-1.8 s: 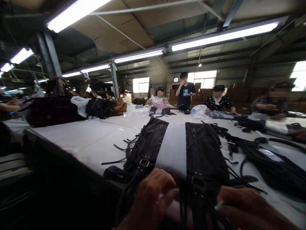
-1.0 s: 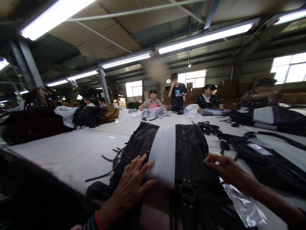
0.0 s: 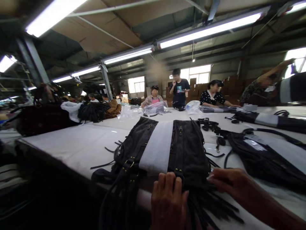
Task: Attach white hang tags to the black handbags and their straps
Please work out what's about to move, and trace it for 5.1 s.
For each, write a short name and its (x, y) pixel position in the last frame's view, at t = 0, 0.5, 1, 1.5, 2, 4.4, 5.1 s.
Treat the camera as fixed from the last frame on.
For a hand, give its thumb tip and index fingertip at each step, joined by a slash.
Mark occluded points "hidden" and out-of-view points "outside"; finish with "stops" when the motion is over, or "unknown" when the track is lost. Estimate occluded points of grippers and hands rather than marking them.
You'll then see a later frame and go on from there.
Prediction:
pink barcode hang tag with white loop: (224, 197) (223, 207) (221, 221) (211, 224) (211, 226) (184, 195) (185, 173)
left hand: (180, 189)/(180, 180) (179, 178)/(178, 178) (180, 181)/(179, 180) (179, 175)/(179, 179) (179, 171)/(180, 174) (184, 178)/(184, 168) (178, 168)/(164, 150)
right hand: (207, 180)/(217, 190) (196, 193)/(206, 204) (184, 183)/(192, 193) (181, 181)/(182, 189) (181, 178)/(180, 184) (188, 189)/(191, 194) (189, 175)/(191, 181)

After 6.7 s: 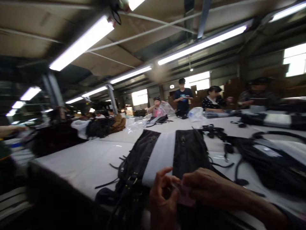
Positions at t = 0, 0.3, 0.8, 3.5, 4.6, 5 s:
pink barcode hang tag with white loop: (186, 195) (188, 198) (192, 202) hidden hidden hidden
white barcode hang tag with black loop: hidden hidden hidden hidden (289, 194) (299, 185)
left hand: (180, 186)/(172, 170) (181, 195)/(183, 177) (191, 200)/(196, 182) outside (294, 219)/(289, 207) (280, 202)/(282, 199)
right hand: (191, 195)/(188, 196) (190, 190)/(185, 180) (197, 205)/(199, 208) outside outside outside

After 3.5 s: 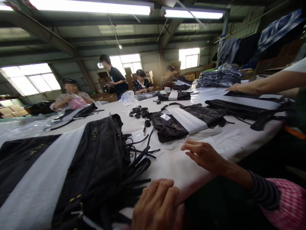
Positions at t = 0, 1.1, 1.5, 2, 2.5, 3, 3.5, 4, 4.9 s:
white barcode hang tag with black loop: hidden (168, 147) (171, 139) (170, 140) (179, 136) (172, 137) (161, 142) (119, 215) hidden
left hand: (178, 196)/(184, 190) (168, 162)/(167, 156) (162, 158)/(163, 155) (157, 147)/(159, 144) (174, 138)/(175, 130) (157, 133)/(158, 137) (148, 141)/(149, 146) (97, 174)/(99, 180) outside/(85, 226)
right hand: (189, 151)/(184, 152) (175, 144)/(175, 147) (176, 134)/(177, 136) (176, 136)/(178, 137) (177, 132)/(180, 133) (174, 131)/(176, 132) (163, 135)/(166, 136) (121, 170)/(123, 158) (111, 195)/(119, 198)

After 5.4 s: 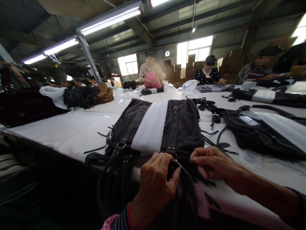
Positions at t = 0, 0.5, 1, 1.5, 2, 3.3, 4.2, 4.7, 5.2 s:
white barcode hang tag with black loop: hidden hidden hidden hidden (225, 171) (205, 162) (192, 161) (185, 155) (188, 162)
left hand: (176, 167)/(174, 166) (171, 157)/(172, 160) (175, 155)/(173, 161) (172, 147)/(171, 156) (186, 138)/(184, 142) (191, 147)/(187, 151) (193, 148)/(187, 153) (187, 144)/(182, 150) unknown
right hand: (190, 159)/(194, 165) (189, 159)/(194, 166) (185, 160)/(187, 167) (196, 166)/(195, 169) (191, 148)/(194, 152) (181, 138)/(182, 138) (190, 138)/(188, 138) (185, 142)/(187, 142) (187, 145)/(187, 146)

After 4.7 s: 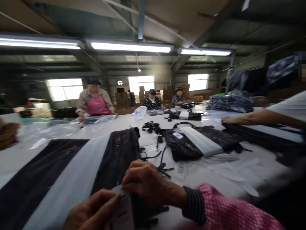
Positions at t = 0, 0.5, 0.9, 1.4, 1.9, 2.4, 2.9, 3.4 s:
white barcode hang tag with black loop: (123, 210) (123, 221) (121, 229) outside outside outside outside outside
right hand: (122, 189)/(125, 189) (124, 193)/(123, 194) (120, 200)/(121, 202) (116, 206)/(117, 209) (117, 207)/(118, 211) (116, 207)/(120, 216) (113, 200)/(119, 204) (133, 214)/(136, 219)

